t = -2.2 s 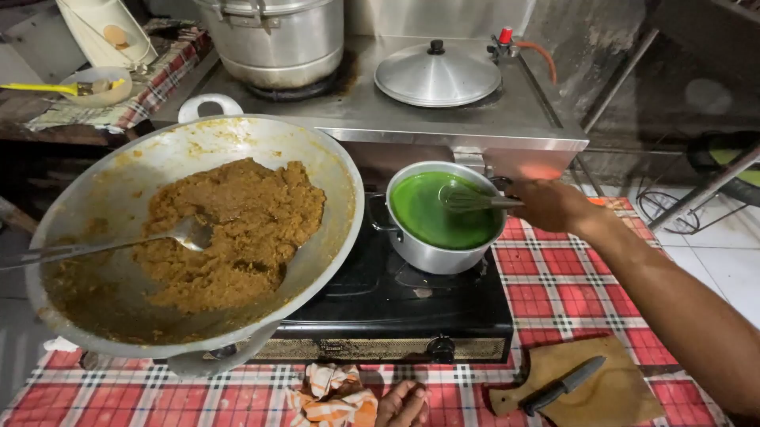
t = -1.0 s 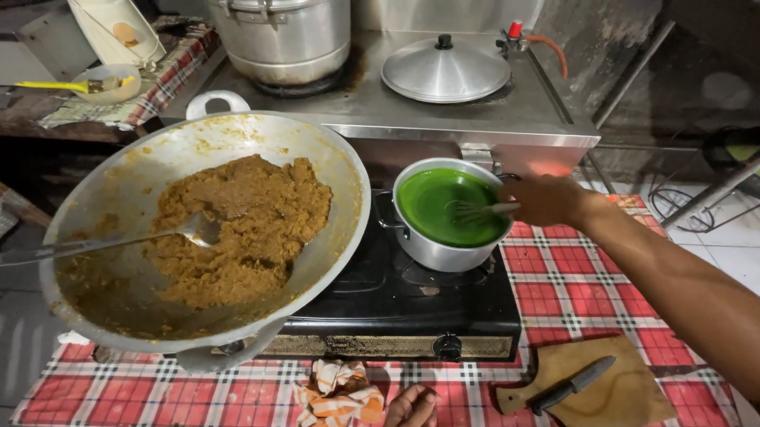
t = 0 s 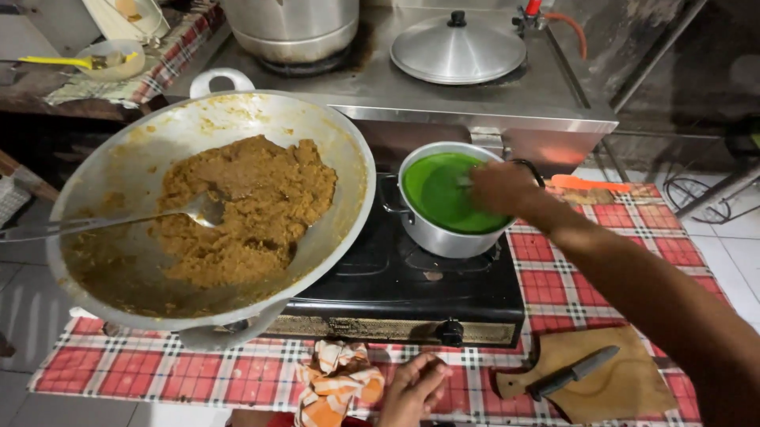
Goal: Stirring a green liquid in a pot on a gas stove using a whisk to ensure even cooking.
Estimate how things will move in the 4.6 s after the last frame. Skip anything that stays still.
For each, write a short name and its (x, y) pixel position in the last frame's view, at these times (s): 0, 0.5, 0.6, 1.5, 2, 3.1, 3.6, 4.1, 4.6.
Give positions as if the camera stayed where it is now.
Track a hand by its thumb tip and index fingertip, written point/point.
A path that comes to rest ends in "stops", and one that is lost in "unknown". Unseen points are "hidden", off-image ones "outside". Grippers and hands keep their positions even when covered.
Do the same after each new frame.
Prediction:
metal wire whisk: (467, 181) (501, 187) (492, 183) (479, 174) (487, 208) (504, 196) (491, 200) (487, 197) (482, 218)
left hand: (444, 369)/(447, 366) (441, 375)/(445, 381) (438, 376)/(442, 381) (434, 381)/(441, 386) (438, 374)/(443, 379) (416, 368)/(421, 371) (419, 368)/(425, 372) (424, 369)/(430, 372) (432, 369)/(437, 376)
right hand: (468, 185)/(481, 183) (501, 193)/(507, 196) (491, 179)/(510, 184) (480, 167)/(493, 172) (491, 207)/(500, 215) (511, 197)/(513, 197) (509, 199)/(499, 193) (496, 197)/(493, 198) (499, 227)/(491, 219)

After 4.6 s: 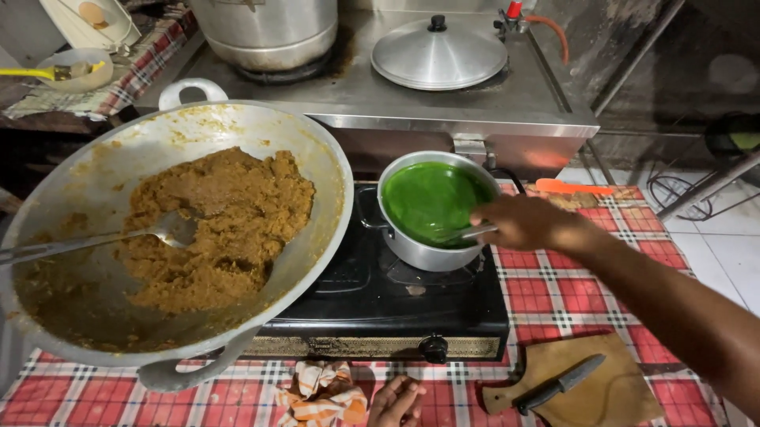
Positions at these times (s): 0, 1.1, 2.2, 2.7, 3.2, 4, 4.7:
metal wire whisk: (465, 231) (473, 188) (447, 212) (492, 184) (489, 177) (461, 197) (454, 187)
left hand: (418, 386)/(423, 393) (397, 371)/(401, 379) (397, 373)/(402, 383) (401, 371)/(405, 377) (406, 371)/(410, 378) (392, 371)/(397, 380) (392, 372)/(400, 381)
right hand: (482, 240)/(475, 231) (472, 185)/(495, 193) (449, 209)/(459, 210) (519, 186)/(521, 190) (537, 196)/(524, 184) (475, 201)/(474, 199) (460, 196)/(472, 193)

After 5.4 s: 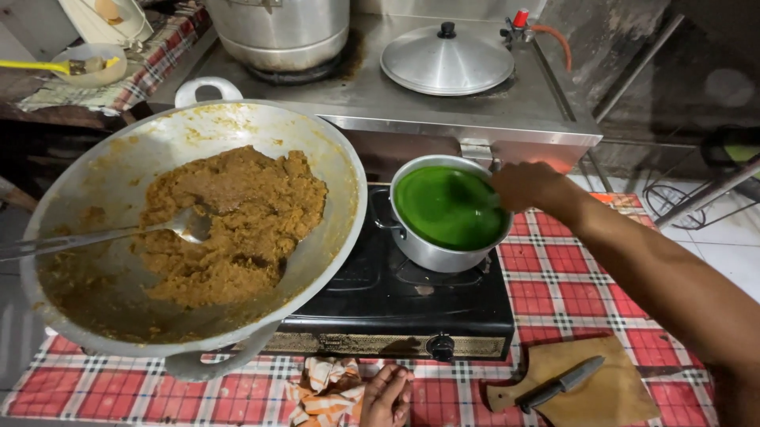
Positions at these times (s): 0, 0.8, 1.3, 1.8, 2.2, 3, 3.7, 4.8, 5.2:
metal wire whisk: (490, 200) (491, 204) (493, 216) (476, 222) (463, 214) (479, 201) (496, 201) (441, 193) (499, 201)
right hand: (501, 197)/(507, 202) (487, 206)/(498, 204) (495, 217)/(502, 220) (479, 221)/(477, 224) (467, 216)/(469, 219) (471, 209)/(482, 202) (496, 204)/(502, 199) (453, 192)/(448, 189) (499, 201)/(512, 205)

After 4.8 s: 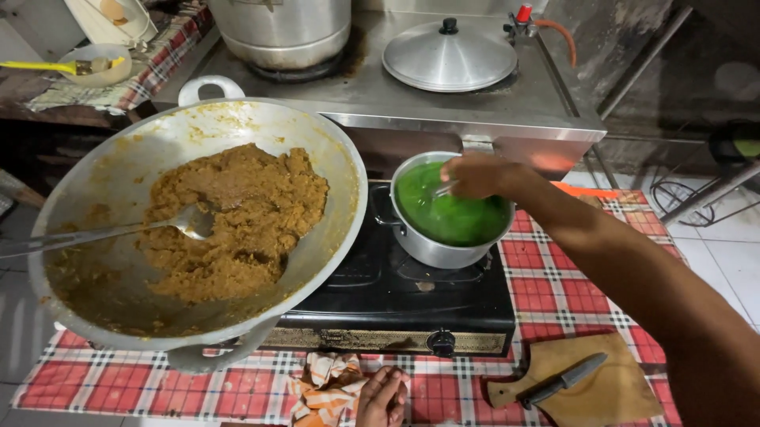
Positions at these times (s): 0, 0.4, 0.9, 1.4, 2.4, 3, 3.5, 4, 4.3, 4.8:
metal wire whisk: (441, 191) (499, 199) (448, 187) (471, 217) (462, 188) (447, 194) (499, 208) (457, 214) (445, 196) (457, 188)
left hand: (399, 374)/(406, 379) (407, 373)/(410, 380) (406, 370)/(413, 377) (414, 363)/(420, 369) (417, 366)/(423, 373) (412, 370)/(418, 374) (413, 369)/(418, 373) (408, 371)/(410, 375) (406, 368)/(410, 375) (408, 369)/(416, 375)
right hand: (453, 190)/(448, 187) (499, 199)/(512, 203) (454, 189)/(458, 183) (478, 211)/(496, 213) (471, 194)/(465, 184) (459, 203)/(457, 202) (506, 198)/(514, 198) (468, 219)/(473, 214) (455, 199)/(462, 198) (467, 196)/(471, 191)

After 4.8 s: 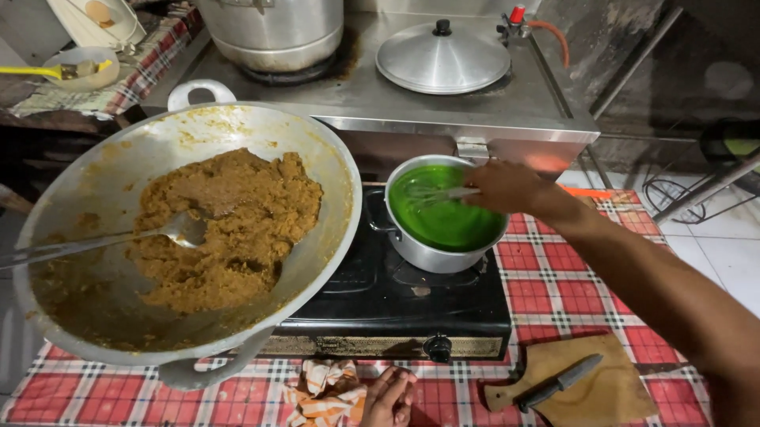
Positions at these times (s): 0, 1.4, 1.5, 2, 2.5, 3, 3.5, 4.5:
metal wire whisk: (452, 192) (495, 205) (484, 196) (474, 233) (470, 187) (468, 225) (468, 194) (512, 155)
right hand: (462, 200)/(467, 194) (493, 206)/(495, 208) (481, 199)/(483, 195) (482, 239)/(475, 229) (466, 191)/(474, 184) (480, 227)/(475, 219) (480, 198)/(475, 189) (549, 175)/(548, 162)

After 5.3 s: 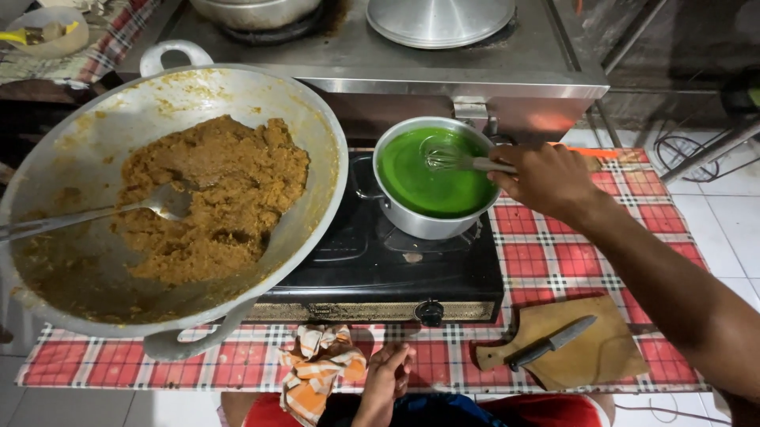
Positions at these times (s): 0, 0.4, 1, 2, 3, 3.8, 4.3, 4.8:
metal wire whisk: (473, 163) (478, 157) (471, 186) (494, 184) (480, 166) (471, 164) (465, 174) (456, 165)
left hand: (406, 345)/(412, 354) (407, 345)/(413, 352) (400, 348)/(409, 356) (403, 344)/(409, 351) (428, 332)/(433, 336) (442, 326)/(446, 352) (432, 325)/(452, 342) (431, 324)/(453, 343)
right hand: (492, 178)/(491, 158) (497, 170)/(500, 159) (491, 191)/(489, 190) (489, 184)/(498, 180) (488, 160)/(502, 163) (476, 165)/(480, 158) (477, 174)/(472, 168) (466, 168)/(463, 164)

